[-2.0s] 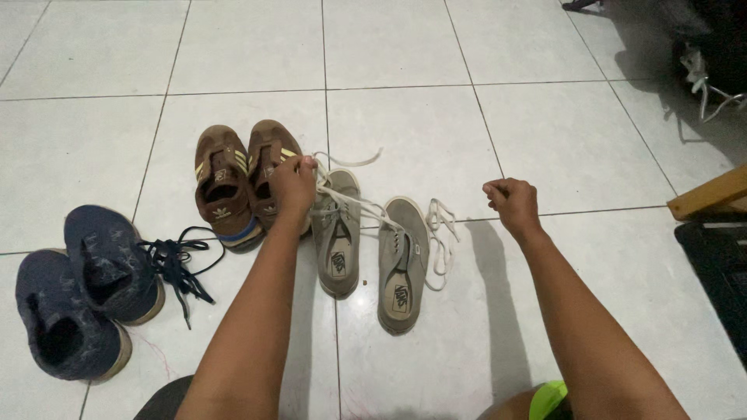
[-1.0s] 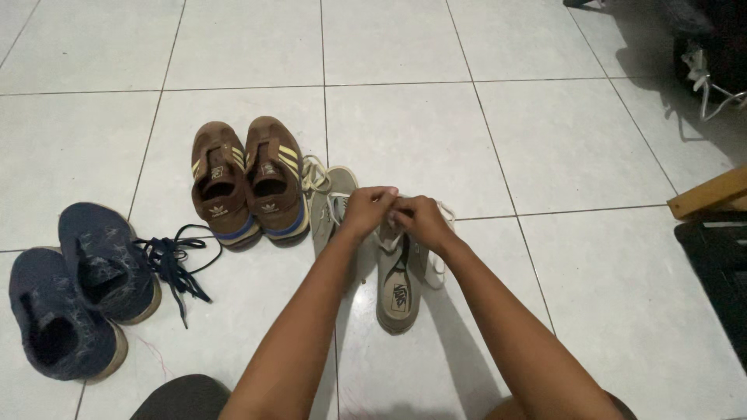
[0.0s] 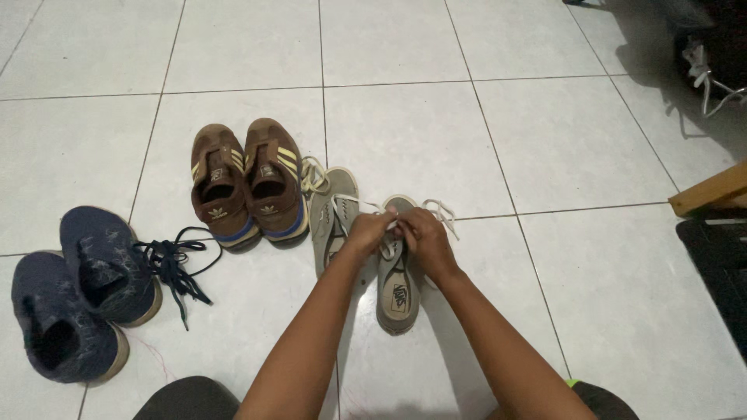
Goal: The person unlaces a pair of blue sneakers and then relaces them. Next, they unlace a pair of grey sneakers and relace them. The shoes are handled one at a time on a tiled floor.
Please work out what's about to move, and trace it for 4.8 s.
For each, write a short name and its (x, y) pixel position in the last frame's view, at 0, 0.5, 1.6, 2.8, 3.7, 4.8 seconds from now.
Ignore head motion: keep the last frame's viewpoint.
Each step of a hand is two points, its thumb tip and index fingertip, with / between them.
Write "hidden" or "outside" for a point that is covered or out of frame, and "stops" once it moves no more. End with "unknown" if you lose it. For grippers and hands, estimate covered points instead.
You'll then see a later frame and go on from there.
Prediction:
white shoelace: (383, 216) (380, 217) (377, 225) (374, 226) (461, 213) (459, 133)
left hand: (390, 207)/(396, 221) (400, 239)/(399, 233) (403, 241)/(399, 241) (400, 241)/(391, 230) (376, 222)/(366, 197) outside
right hand: (405, 225)/(401, 217) (400, 248)/(406, 241) (415, 241)/(413, 240) (413, 241)/(412, 239) (602, 124)/(596, 127) (491, 3)/outside

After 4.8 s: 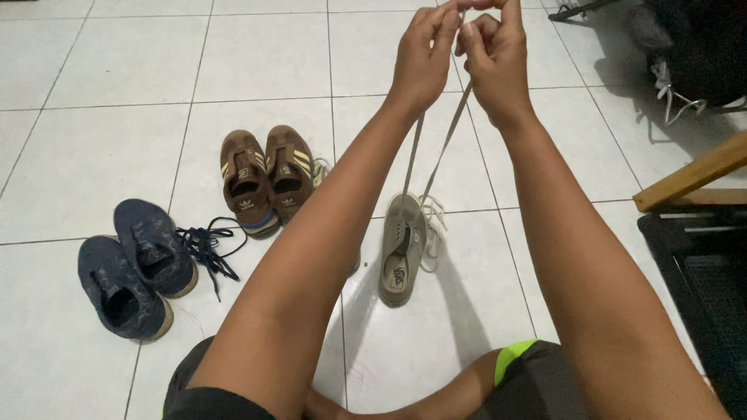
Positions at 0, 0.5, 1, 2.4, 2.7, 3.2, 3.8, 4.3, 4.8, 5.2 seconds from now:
white shoelace: (441, 128) (435, 170) (397, 221) (387, 226) (386, 225) (385, 225) (382, 214) (388, 211) (387, 183) (390, 146)
left hand: (452, 14)/(466, 3) (439, 91)/(445, 79) (400, 250)/(390, 230) (388, 232)/(389, 225) (387, 233)/(388, 225) (386, 234)/(389, 228) (389, 225)/(388, 228) (395, 226)/(392, 223) (374, 145)/(375, 148) (353, 124)/(364, 119)
right hand: (464, 24)/(474, 6) (447, 99)/(442, 96) (412, 226)/(414, 221) (400, 228)/(402, 228) (398, 231)/(400, 231) (400, 228)/(400, 227) (403, 228)/(402, 226) (407, 225)/(405, 223) (392, 212)/(395, 208) (390, 127)/(387, 136)

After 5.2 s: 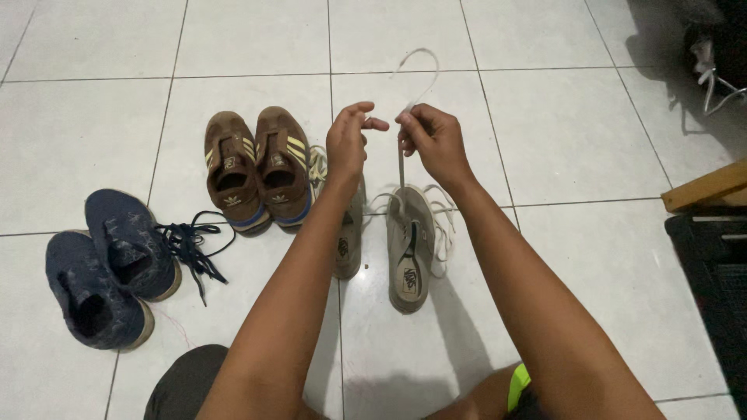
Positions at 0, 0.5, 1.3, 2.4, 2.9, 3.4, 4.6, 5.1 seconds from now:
white shoelace: (403, 140) (389, 159) (411, 207) (394, 214) (389, 215) (409, 219) (416, 211) (407, 211)
left hand: (360, 113)/(373, 106) (355, 145)/(356, 142) (418, 181)/(421, 180) (418, 224)/(416, 222) (415, 223)/(414, 222) (419, 229)/(408, 211) (348, 205)/(351, 196) (403, 223)/(401, 212)
right hand: (404, 117)/(399, 127) (380, 147)/(378, 146) (416, 216)/(426, 209) (431, 226)/(427, 226) (426, 223)/(422, 228) (433, 218)/(430, 220) (459, 199)/(457, 195) (427, 224)/(432, 220)

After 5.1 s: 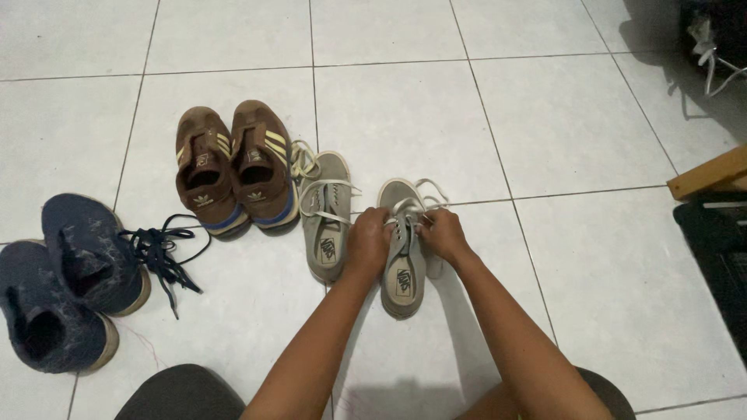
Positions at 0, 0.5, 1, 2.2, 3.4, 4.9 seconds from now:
white shoelace: (394, 212) (420, 218) (391, 216) (386, 221) (374, 192) (377, 221)
left hand: (391, 225)/(388, 214) (378, 215)/(375, 216) (407, 238)/(393, 215) (380, 232)/(381, 226) (337, 156)/(340, 154) (396, 207)/(394, 204)
right hand: (416, 226)/(422, 221) (520, 212)/(521, 212) (426, 196)/(419, 193) (399, 226)/(402, 223) (389, 224)/(393, 217) (407, 239)/(416, 225)

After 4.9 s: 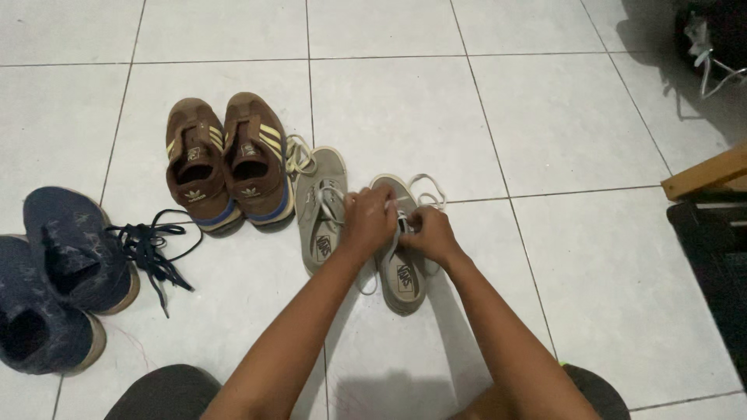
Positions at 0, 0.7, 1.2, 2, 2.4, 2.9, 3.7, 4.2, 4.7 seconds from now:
white shoelace: (373, 218) (388, 222) (390, 219) (386, 222) (416, 214) (409, 215) (386, 218) (384, 220) (376, 216)
left hand: (393, 204)/(390, 201) (404, 225)/(401, 225) (406, 231)/(402, 222) (400, 244)/(353, 211) (400, 248)/(377, 235) (374, 214)/(365, 219) (384, 230)/(383, 221) (383, 231)/(381, 222) (368, 201)/(368, 202)
right hand: (402, 236)/(412, 223) (413, 222)/(410, 226) (413, 217)/(412, 224) (413, 225)/(415, 222) (490, 192)/(489, 193) (479, 198)/(479, 202) (398, 225)/(399, 221) (393, 228)/(392, 225) (396, 232)/(391, 211)

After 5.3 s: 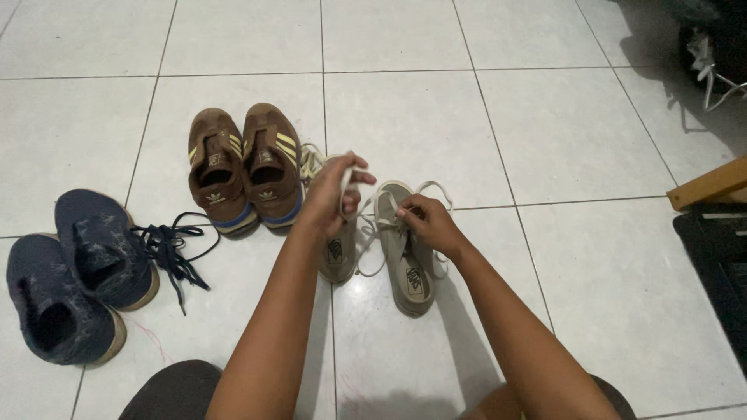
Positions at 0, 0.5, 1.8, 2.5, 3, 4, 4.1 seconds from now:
white shoelace: (371, 210) (379, 229) (387, 208) (413, 221) (401, 227) (431, 226) (422, 229)
left hand: (349, 160)/(360, 168) (372, 212)/(359, 232) (369, 139)/(382, 152) (424, 215)/(418, 213) (413, 236)/(409, 235) (407, 248)/(381, 219) (406, 249)/(386, 222)
right hand: (398, 212)/(399, 215) (401, 238)/(386, 238) (401, 246)/(410, 220) (423, 233)/(422, 234) (422, 233)/(420, 232) (516, 171)/(517, 163) (465, 192)/(466, 179)

